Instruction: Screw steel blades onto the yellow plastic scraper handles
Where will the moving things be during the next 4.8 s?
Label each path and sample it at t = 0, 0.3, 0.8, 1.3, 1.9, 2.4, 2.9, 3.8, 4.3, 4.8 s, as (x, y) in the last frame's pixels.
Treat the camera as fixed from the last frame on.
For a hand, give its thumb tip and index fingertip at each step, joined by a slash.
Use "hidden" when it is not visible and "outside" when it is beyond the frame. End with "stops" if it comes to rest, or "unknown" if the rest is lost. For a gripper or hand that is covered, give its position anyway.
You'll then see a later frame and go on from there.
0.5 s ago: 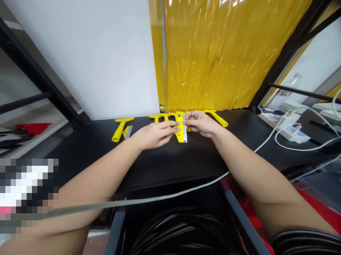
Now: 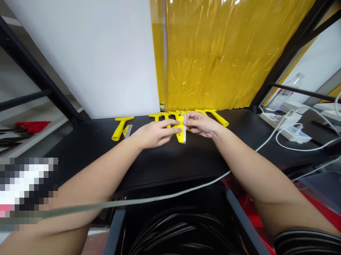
yellow scraper with steel blade: (181, 128) (181, 128) (181, 127) (180, 128) (180, 127) (180, 128) (171, 118) (143, 104) (144, 105) (153, 108)
left hand: (171, 135)/(182, 132) (171, 135)/(181, 131) (171, 135)/(181, 131) (171, 135)/(180, 131) (171, 134)/(177, 131) (172, 134)/(178, 131) (163, 126)/(168, 124) (141, 112)/(143, 109) (142, 114)/(145, 110) (148, 116)/(152, 113)
right hand: (182, 124)/(187, 122) (182, 126)/(187, 122) (182, 122)/(188, 119) (181, 125)/(187, 122) (180, 127)/(184, 122) (179, 131)/(181, 126) (180, 121)/(184, 116) (146, 149)/(138, 138) (141, 146)/(142, 148) (168, 144)/(167, 149)

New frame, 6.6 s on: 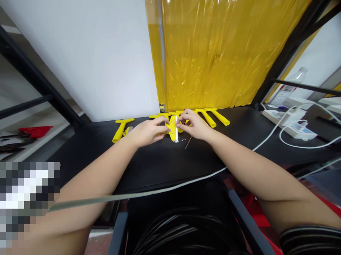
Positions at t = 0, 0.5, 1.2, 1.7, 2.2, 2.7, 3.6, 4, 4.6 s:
yellow scraper with steel blade: (173, 128) (176, 130) (167, 124) (173, 124) (170, 123) (168, 119) (160, 129) (163, 129) (157, 128)
left hand: (165, 133)/(168, 133) (169, 135)/(172, 135) (160, 130)/(164, 129) (167, 131)/(171, 130) (163, 128)/(167, 128) (164, 127)/(168, 125) (168, 122)/(162, 117) (171, 125)/(164, 119) (165, 123)/(158, 117)
right hand: (177, 126)/(177, 126) (174, 125)/(180, 116) (180, 139)/(180, 141) (173, 131)/(176, 128) (178, 128)/(181, 127) (187, 139)/(186, 140) (176, 125)/(178, 123) (174, 126)/(180, 121) (200, 138)/(196, 139)

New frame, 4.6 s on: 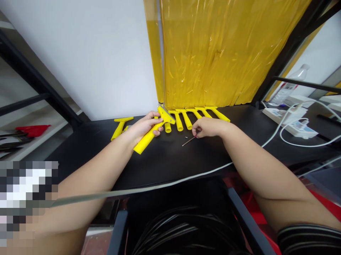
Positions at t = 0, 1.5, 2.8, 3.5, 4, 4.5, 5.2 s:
yellow scraper with steel blade: (157, 127) (157, 127) (156, 124) (156, 122) (154, 120) (155, 122) (164, 138)
small screwdriver: (191, 140) (180, 115) (181, 114) (178, 112) (179, 122) (183, 136) (178, 113)
tiny silver screw: (186, 137) (186, 137) (186, 137) (186, 137) (186, 137) (182, 132) (176, 123)
left hand: (164, 121)/(157, 116) (166, 118)/(157, 114) (165, 116)/(156, 112) (166, 117)/(155, 110) (163, 116)/(153, 110) (160, 115)/(155, 111) (177, 128)/(170, 123)
right hand: (199, 137)/(196, 138) (184, 118)/(187, 119) (181, 116)/(186, 116) (180, 112)/(188, 121) (184, 127)/(184, 130) (188, 140)/(188, 141) (173, 124)/(177, 121)

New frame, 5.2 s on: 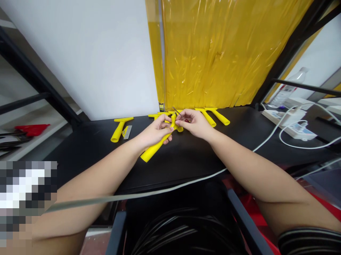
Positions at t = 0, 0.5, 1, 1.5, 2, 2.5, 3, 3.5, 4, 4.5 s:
yellow scraper with steel blade: (164, 138) (164, 136) (159, 130) (159, 130) (160, 130) (158, 128) (157, 126) stops
left hand: (177, 128)/(171, 124) (175, 128)/(170, 123) (166, 121)/(160, 116) (166, 122)/(161, 116) (166, 122)/(161, 117) (166, 122)/(161, 117) (163, 119)/(159, 116) stops
right hand: (173, 124)/(178, 121) (173, 121)/(181, 118) (182, 122)/(182, 122) (181, 123)/(182, 124) (180, 121)/(180, 121) (180, 120)/(185, 118) (180, 117)/(185, 119) (181, 113)/(184, 123) (182, 112)/(185, 124) (180, 113)/(184, 124)

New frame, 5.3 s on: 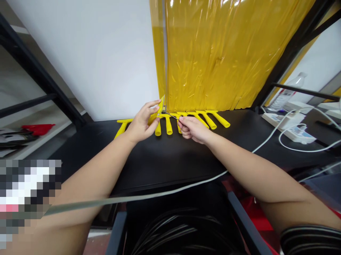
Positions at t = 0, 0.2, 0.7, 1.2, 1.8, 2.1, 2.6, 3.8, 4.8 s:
yellow scraper with steel blade: (157, 115) (155, 118) (139, 112) (142, 119) (145, 126) (145, 125) (147, 125) (146, 119) (146, 119)
small screwdriver: (176, 119) (175, 118) (176, 120) (172, 126) (175, 125) (176, 125) (186, 117) (192, 120) (181, 131)
left hand: (158, 123)/(160, 110) (160, 124)/(161, 111) (144, 115)/(136, 101) unknown
right hand: (177, 117)/(183, 127) (176, 121)/(183, 129) (179, 122)/(178, 128) (176, 128)/(175, 132) (179, 128)/(176, 131) (181, 128)/(177, 132) (188, 121)/(185, 122) (189, 127)/(189, 122) (182, 131)/(177, 128)

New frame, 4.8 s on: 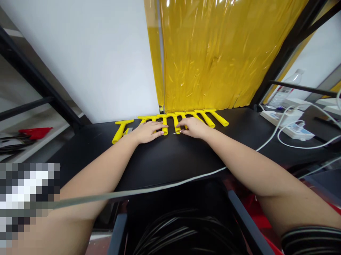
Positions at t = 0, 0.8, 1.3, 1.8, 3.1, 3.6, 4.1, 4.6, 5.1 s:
yellow scraper with steel blade: (144, 121) (142, 123) (141, 124) (141, 123) (141, 123) (141, 123) (141, 125) stops
small screwdriver: (180, 131) (206, 106) (207, 108) (180, 131) (185, 128) (179, 133) (183, 128) (184, 129) (190, 117)
left hand: (165, 133)/(167, 127) (152, 121)/(155, 116) (147, 121)/(149, 118) (164, 134)/(167, 127) (163, 132)/(165, 127) (165, 132)/(167, 128) (146, 124)/(149, 121) (143, 128)/(146, 128) (124, 129)/(120, 125)
right hand: (181, 131)/(176, 128) (203, 110)/(203, 107) (205, 112)/(204, 113) (180, 132)/(176, 127) (185, 130)/(182, 126) (179, 131)/(175, 128) (181, 129)/(179, 126) (182, 130)/(181, 128) (187, 122)/(187, 118)

